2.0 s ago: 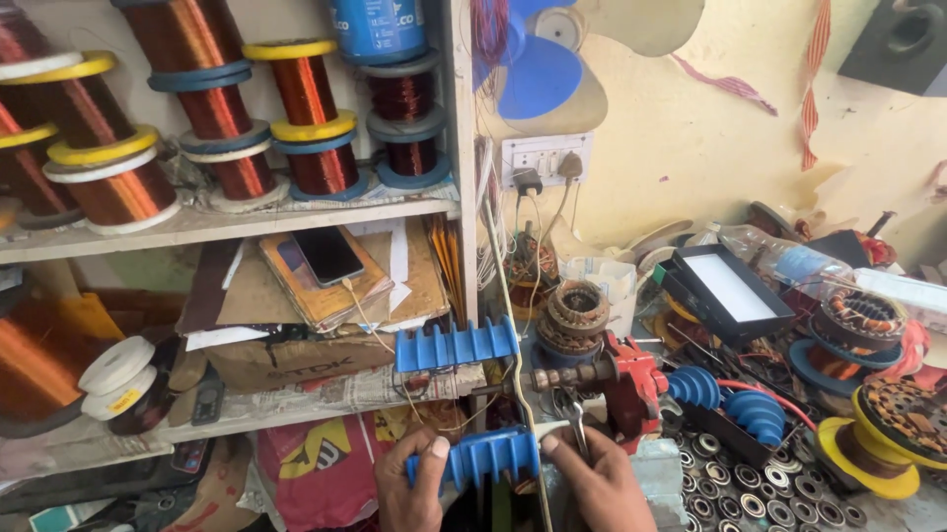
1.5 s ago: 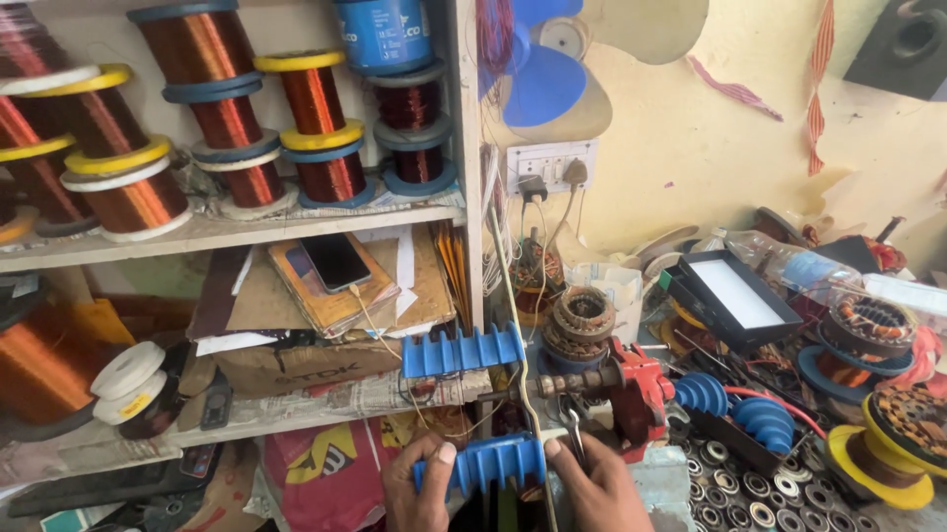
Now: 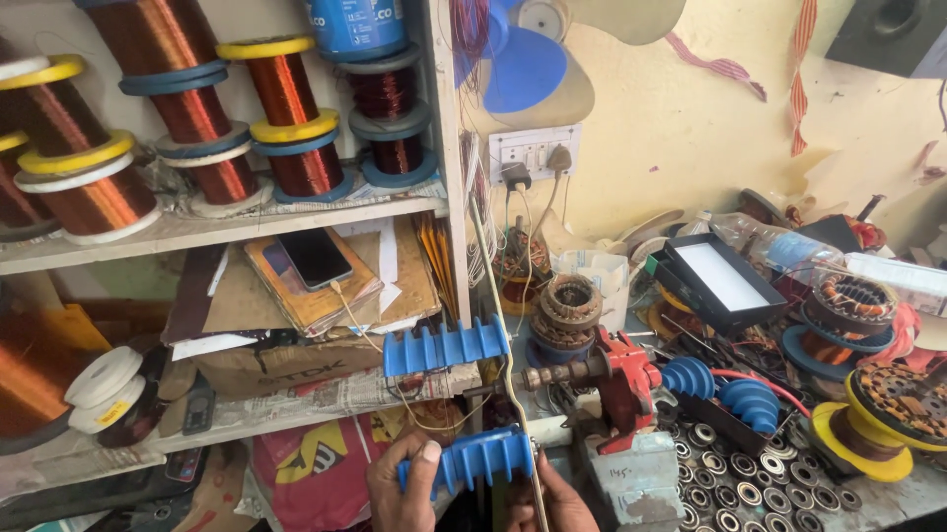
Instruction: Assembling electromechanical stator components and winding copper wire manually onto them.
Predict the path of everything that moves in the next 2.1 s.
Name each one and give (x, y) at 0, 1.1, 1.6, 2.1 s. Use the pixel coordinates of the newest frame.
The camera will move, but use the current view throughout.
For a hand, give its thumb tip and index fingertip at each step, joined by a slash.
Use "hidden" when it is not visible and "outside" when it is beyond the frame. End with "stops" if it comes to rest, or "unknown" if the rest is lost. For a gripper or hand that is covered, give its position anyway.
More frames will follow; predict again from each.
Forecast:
blue stepped coil former: (465, 460) (474, 463) (482, 466) (484, 469)
left hand: (429, 446)/(421, 484) (441, 450)/(431, 475) (447, 449)/(436, 474) (450, 457)/(438, 482)

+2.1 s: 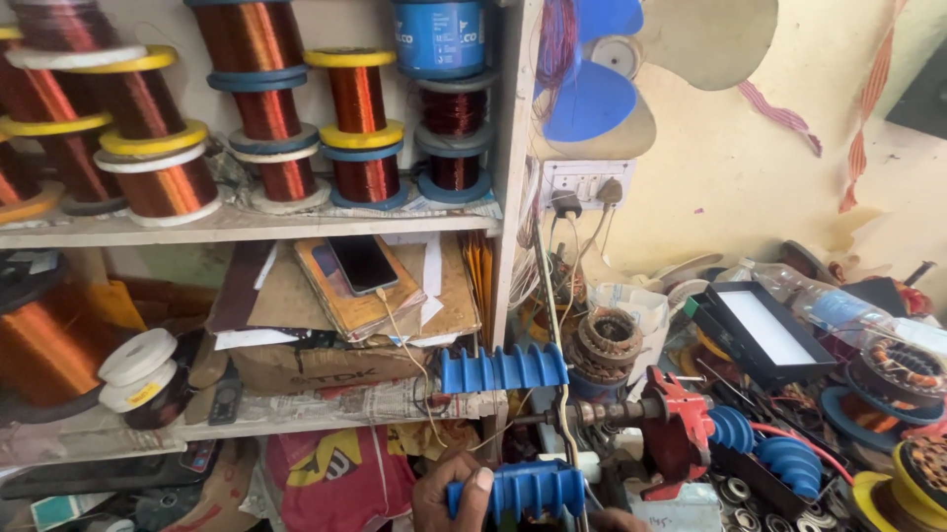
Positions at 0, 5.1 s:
blue stepped coil former: (516, 491) (519, 461)
left hand: (484, 475)/(470, 498) (476, 461)/(474, 444)
right hand: (614, 520)/(616, 514) outside

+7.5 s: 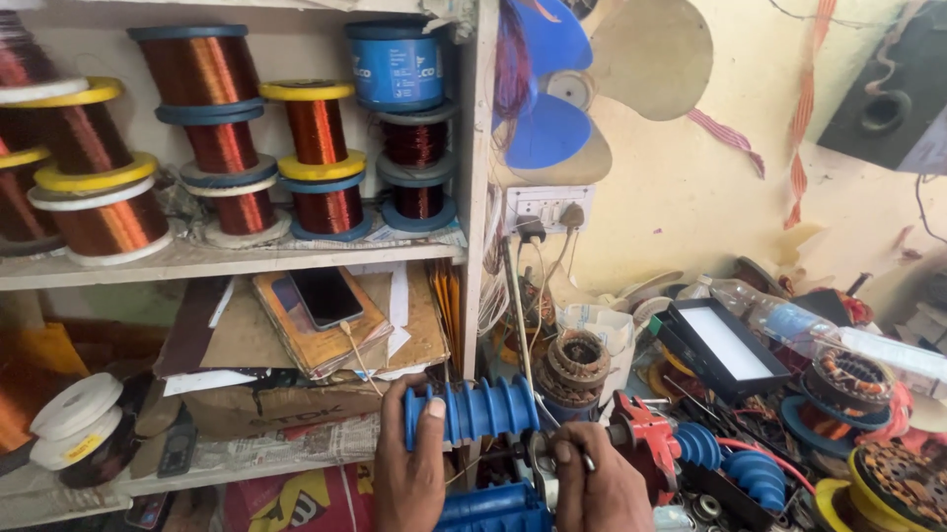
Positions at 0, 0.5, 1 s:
blue stepped coil former: (471, 411) (471, 414) (484, 449)
slotted metal winder arm: (534, 436) (534, 436) (586, 472)
left hand: (429, 402)/(423, 383) (430, 403)/(426, 379) (458, 444)/(458, 420)
right hand: (568, 447)/(566, 436) (563, 442)/(561, 429) outside/(590, 528)

